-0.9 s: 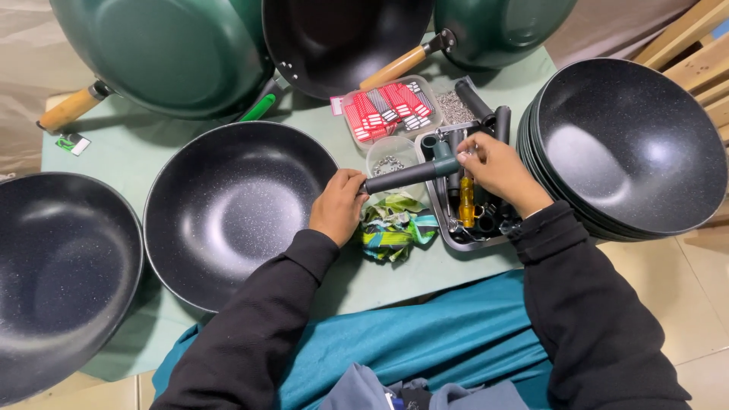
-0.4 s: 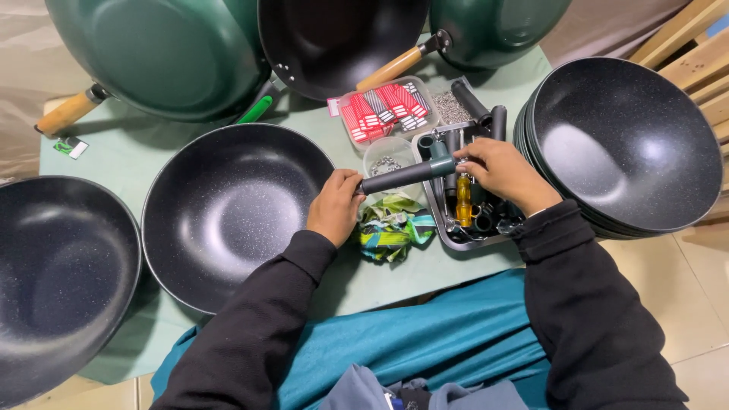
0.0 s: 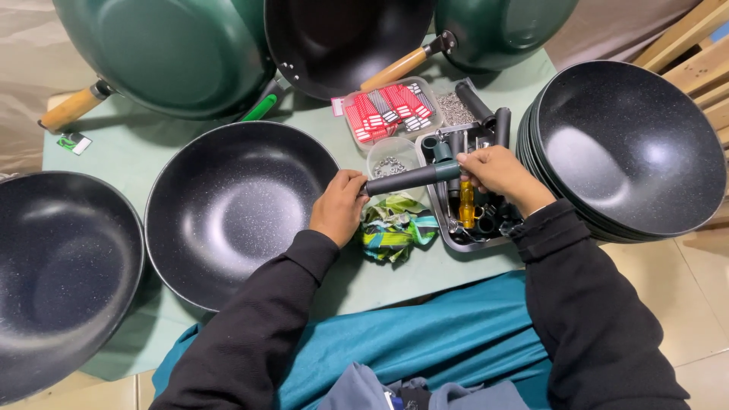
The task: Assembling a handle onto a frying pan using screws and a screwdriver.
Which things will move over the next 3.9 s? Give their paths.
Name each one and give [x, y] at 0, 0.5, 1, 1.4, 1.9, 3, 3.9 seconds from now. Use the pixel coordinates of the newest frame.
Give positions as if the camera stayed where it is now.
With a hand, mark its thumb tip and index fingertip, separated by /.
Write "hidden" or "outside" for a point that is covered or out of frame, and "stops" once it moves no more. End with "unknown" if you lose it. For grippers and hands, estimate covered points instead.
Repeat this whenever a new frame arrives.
right hand: [460, 157]/[465, 177] [464, 176]/[461, 160] [465, 160]/[467, 176] [462, 159]/[458, 153] [466, 159]/[462, 168] [464, 161]/[463, 172] [462, 161]/[462, 175]

